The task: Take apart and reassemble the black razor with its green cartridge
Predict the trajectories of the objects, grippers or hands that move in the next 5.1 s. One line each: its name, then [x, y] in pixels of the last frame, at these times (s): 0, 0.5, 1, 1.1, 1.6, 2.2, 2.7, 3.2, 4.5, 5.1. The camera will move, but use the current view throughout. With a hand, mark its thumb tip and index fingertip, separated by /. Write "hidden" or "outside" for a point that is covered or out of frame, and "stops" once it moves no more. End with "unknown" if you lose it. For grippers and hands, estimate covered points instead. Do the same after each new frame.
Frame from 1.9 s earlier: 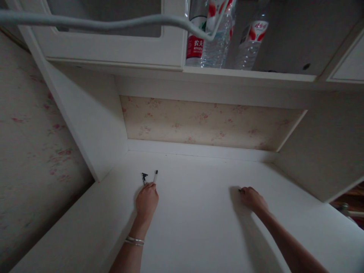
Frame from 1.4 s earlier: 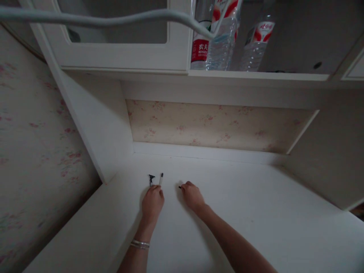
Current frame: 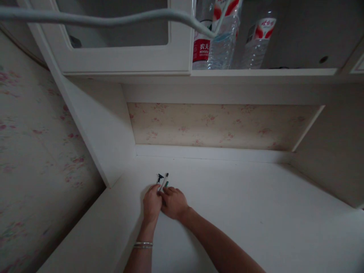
left hand: [156, 193]/[160, 185] [154, 194]/[159, 184] [155, 194]/[159, 185] [155, 194]/[159, 184] [155, 194]/[161, 182] [180, 192]/[182, 187] [214, 213]/[215, 225] [211, 216]/[213, 225] [211, 215]/[210, 227] [211, 215]/[210, 227]
right hand: [161, 205]/[158, 194] [161, 203]/[160, 195] [169, 191]/[168, 189] [169, 190]/[167, 187] [176, 198]/[171, 194] [207, 211]/[201, 215] [205, 229]/[201, 230] [205, 230]/[201, 231] [203, 232]/[201, 234] [204, 231]/[202, 235]

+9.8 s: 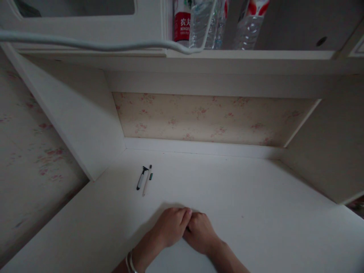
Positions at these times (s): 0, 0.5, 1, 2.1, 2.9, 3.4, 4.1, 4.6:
black and grey razor handle: [140, 179] [140, 179] [140, 179] [140, 179] [140, 177] [137, 178] [173, 183] [191, 203]
green razor cartridge: [145, 168] [145, 168] [145, 168] [145, 168] [146, 168] [145, 170] [176, 166] [199, 184]
left hand: [190, 210]/[190, 221] [190, 210]/[190, 221] [190, 210]/[190, 221] [177, 199]/[176, 207] [136, 185]/[136, 187] [131, 189]/[132, 188] [171, 188]/[175, 191] [190, 206]/[193, 212]
right hand: [185, 225]/[182, 228] [184, 226]/[182, 228] [184, 226]/[182, 228] [179, 223]/[176, 226] [180, 220]/[179, 227] [180, 220]/[181, 229] [190, 201]/[184, 201] [196, 199]/[186, 196]

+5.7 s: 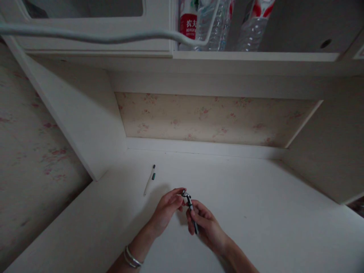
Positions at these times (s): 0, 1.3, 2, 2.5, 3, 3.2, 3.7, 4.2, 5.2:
black and grey razor handle: [193, 216] [203, 216] [205, 214] [206, 205] [206, 198] [205, 198] [203, 196] stops
green razor cartridge: [185, 193] [191, 198] [190, 197] [181, 190] [185, 196] [185, 197] [186, 199] [186, 198] [190, 201]
left hand: [182, 197]/[186, 189] [188, 203]/[192, 196] [188, 203]/[192, 196] [183, 195]/[180, 187] [186, 201]/[183, 191] [187, 204]/[182, 193] [188, 205]/[183, 195] [188, 205]/[183, 194] [193, 207]/[188, 198]
right hand: [192, 211]/[186, 206] [196, 203]/[193, 217] [197, 202]/[196, 217] [199, 198]/[192, 200] [201, 197]/[200, 195] [204, 198]/[200, 193] [201, 195]/[201, 192] [192, 208]/[190, 197] [194, 209]/[188, 199]

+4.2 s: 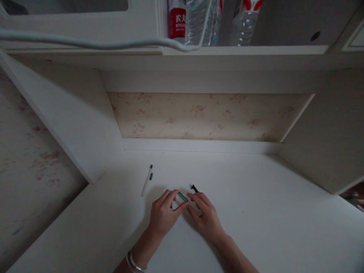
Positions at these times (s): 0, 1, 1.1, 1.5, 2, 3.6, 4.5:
green razor cartridge: [183, 197] [187, 200] [187, 200] [190, 199] [189, 200] [177, 188] [175, 185]
white toothbrush: [146, 180] [146, 180] [146, 180] [146, 180] [146, 180] [158, 173] [184, 200]
left hand: [186, 203]/[181, 193] [191, 205]/[186, 196] [192, 205]/[187, 196] [184, 201]/[188, 195] [185, 202]/[188, 198] [171, 192]/[175, 187] [170, 191]/[172, 186]
right hand: [190, 206]/[187, 196] [192, 207]/[186, 198] [192, 207]/[186, 198] [192, 203]/[187, 198] [189, 207]/[187, 193] [157, 183]/[156, 174] [189, 208]/[186, 215]

